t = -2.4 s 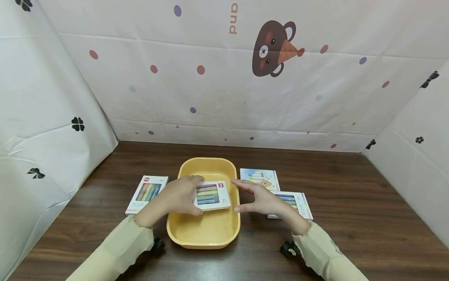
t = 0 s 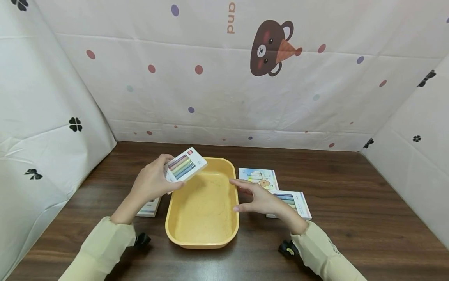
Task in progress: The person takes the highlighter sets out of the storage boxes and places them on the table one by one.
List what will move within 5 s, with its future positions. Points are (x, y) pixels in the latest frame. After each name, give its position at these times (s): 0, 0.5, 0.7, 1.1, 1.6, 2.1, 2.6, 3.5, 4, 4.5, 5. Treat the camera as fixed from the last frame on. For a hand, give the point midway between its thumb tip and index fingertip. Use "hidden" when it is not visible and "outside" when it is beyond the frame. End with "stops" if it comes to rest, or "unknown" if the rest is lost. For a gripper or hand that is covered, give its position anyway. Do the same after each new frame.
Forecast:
white box of pastel highlighters: (183, 167) (175, 168) (173, 169) (168, 170) (165, 173) (165, 174) (154, 173) (139, 175) (133, 177) (126, 177) (120, 177)
left hand: (178, 173) (170, 174) (168, 173) (164, 174) (162, 176) (162, 179) (151, 178) (136, 181) (130, 182) (121, 181) (116, 185)

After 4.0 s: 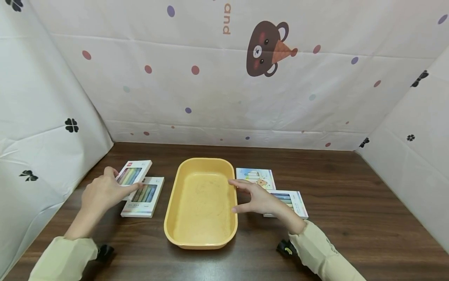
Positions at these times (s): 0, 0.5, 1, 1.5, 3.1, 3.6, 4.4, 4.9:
white box of pastel highlighters: (130, 177) (122, 178) (116, 178) (114, 183) (113, 191) (113, 191) (112, 192) (107, 192)
left hand: (127, 183) (118, 182) (113, 186) (111, 193) (109, 198) (109, 198) (112, 188) (125, 179)

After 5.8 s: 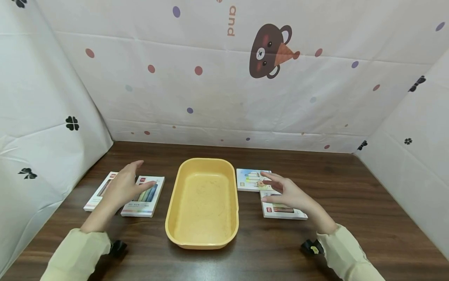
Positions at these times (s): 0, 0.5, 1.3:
left hand: (146, 173) (155, 171) (165, 175)
right hand: (263, 187) (276, 182) (282, 178)

